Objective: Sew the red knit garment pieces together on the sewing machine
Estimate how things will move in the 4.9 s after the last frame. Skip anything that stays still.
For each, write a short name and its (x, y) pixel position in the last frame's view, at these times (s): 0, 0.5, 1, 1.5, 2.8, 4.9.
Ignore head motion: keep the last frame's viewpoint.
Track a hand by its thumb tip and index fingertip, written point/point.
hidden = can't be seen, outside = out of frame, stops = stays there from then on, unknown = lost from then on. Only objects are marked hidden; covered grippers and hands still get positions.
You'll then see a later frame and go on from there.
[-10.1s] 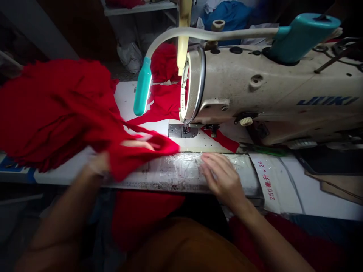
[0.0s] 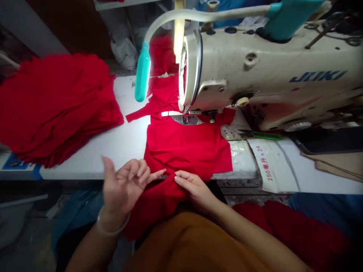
red knit garment panel: (187, 147) (187, 147) (187, 147) (187, 147) (193, 153) hidden
red knit fabric piece: (156, 198) (161, 192) (162, 197) (146, 203) (156, 137) hidden
left hand: (119, 151)/(139, 171) (162, 166)/(151, 170) (180, 183)/(181, 168) (141, 179)/(142, 183) (185, 123)/(183, 122) unknown
right hand: (174, 178)/(171, 181) (181, 169)/(178, 173) (178, 174)/(171, 176) (176, 204)/(168, 202) (188, 150)/(184, 152) (312, 130)/(304, 131)

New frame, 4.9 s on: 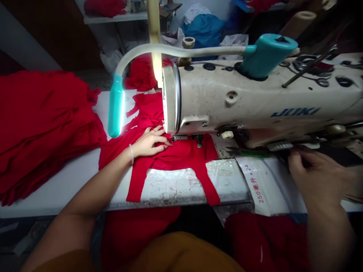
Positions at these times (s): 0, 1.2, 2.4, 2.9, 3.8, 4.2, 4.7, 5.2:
red knit garment panel: hidden (179, 168) (176, 163) (173, 181) (171, 184) (172, 173) (174, 172) (177, 172)
red knit fabric piece: hidden (140, 165) (144, 160) (133, 165) (146, 195) (149, 176) (151, 171) (155, 172)
right hand: (293, 152)/(286, 151) (180, 152)/(180, 147) (198, 166)/(180, 158) (163, 239)/(153, 217) (173, 242)/(161, 231) (170, 224)/(167, 207) (181, 208)/(176, 195) (186, 214)/(181, 198)

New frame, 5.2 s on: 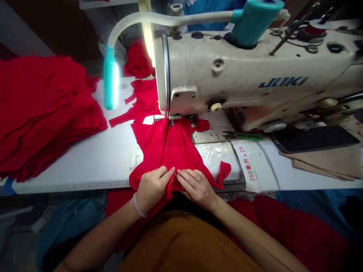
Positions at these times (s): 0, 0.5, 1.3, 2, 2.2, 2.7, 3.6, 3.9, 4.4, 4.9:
red knit garment panel: (173, 153) (175, 147) (174, 144) (173, 150) (173, 147) (172, 147) (170, 146) (166, 142) (172, 140) (171, 138)
red knit fabric piece: (152, 153) (153, 143) (148, 137) (140, 137) (142, 140) (144, 141) (139, 133) (137, 130) (142, 138) (150, 126)
left hand: (170, 174)/(174, 168) (166, 164)/(173, 157) (162, 136)/(170, 131) (166, 148)/(164, 144) (170, 157)/(172, 154) (172, 160)/(175, 158) (166, 145)/(171, 142) (164, 134)/(169, 131) (162, 129)/(163, 128) (164, 138)/(171, 131)
right hand: (180, 189)/(176, 176) (182, 176)/(180, 164) (196, 179)/(193, 172) (175, 187)/(172, 171) (166, 199)/(167, 177) (162, 200)/(160, 180) (178, 137)/(175, 128) (172, 147)/(172, 134) (178, 137)/(181, 142) (178, 136)/(172, 125)

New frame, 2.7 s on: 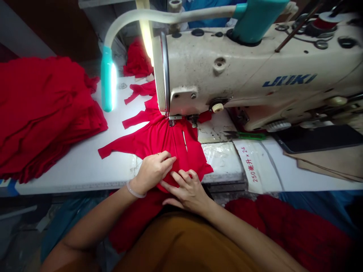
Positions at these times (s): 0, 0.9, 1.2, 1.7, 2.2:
red knit garment panel: (173, 147) (171, 146) (167, 143) (173, 141) (172, 138)
red knit fabric piece: (145, 142) (140, 134) (138, 131) (142, 138) (150, 126)
left hand: (172, 161)/(175, 159) (166, 146)/(172, 143) (165, 134)/(170, 132) (162, 130)/(163, 128) (164, 139)/(172, 131)
right hand: (163, 201)/(161, 181) (179, 137)/(176, 128) (173, 147)/(173, 134) (179, 138)/(182, 142) (178, 136)/(173, 125)

